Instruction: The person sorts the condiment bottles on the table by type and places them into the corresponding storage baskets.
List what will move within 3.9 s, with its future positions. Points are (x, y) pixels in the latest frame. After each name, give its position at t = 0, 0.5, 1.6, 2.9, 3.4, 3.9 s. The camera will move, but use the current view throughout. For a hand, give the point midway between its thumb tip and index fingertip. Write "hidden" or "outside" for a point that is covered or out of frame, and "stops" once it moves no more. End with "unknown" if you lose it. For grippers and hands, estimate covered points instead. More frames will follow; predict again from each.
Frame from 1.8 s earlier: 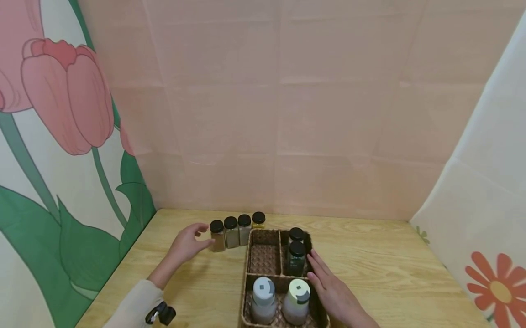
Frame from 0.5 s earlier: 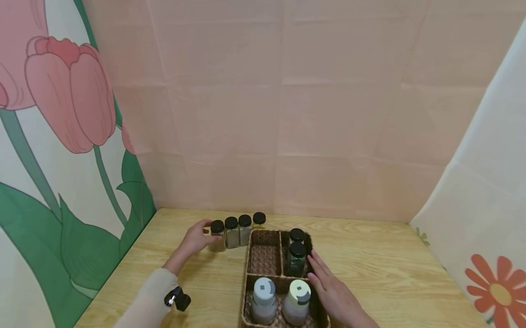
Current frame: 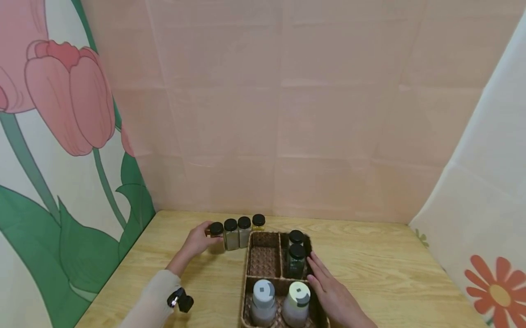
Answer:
black-lidded jar of brown spice: (217, 238) (217, 238) (214, 235) (239, 235) (248, 236) (261, 240)
left hand: (233, 232) (233, 232) (231, 228) (255, 229) (265, 230) (278, 233)

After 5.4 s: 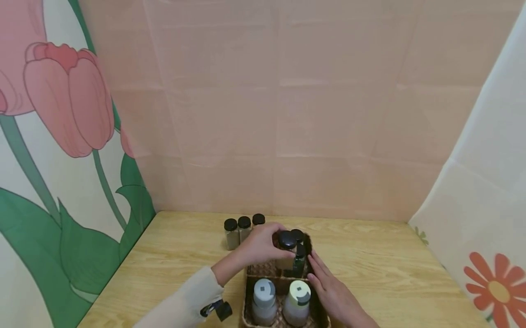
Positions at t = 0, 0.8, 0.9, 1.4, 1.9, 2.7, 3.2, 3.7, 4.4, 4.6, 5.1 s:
black-lidded jar of brown spice: hidden (293, 257) (293, 258) (295, 260) (293, 263) (295, 266) stops

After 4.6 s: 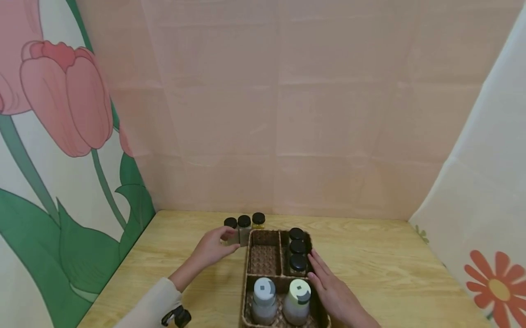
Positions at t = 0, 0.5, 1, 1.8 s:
left hand: (252, 239) (245, 237) (238, 232) (240, 229)

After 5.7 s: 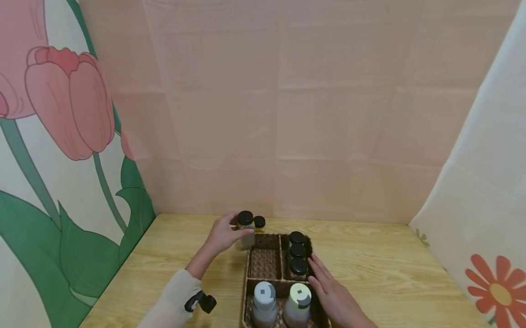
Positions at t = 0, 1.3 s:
black-lidded jar of olive-tan spice: (247, 230) (264, 235)
left hand: (264, 223) (281, 230)

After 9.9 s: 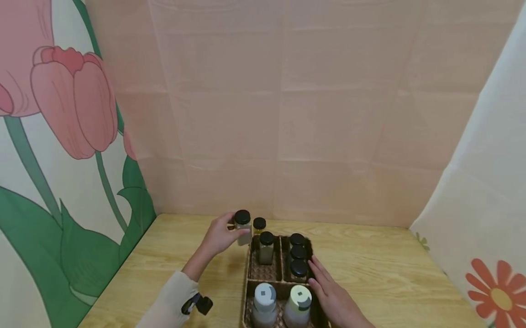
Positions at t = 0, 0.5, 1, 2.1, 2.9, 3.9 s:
black-lidded jar of gray spice: (243, 228) (250, 235) (254, 241) (263, 253) (265, 259) (265, 261)
left hand: (261, 222) (267, 229) (271, 235) (281, 247) (281, 253) (281, 258)

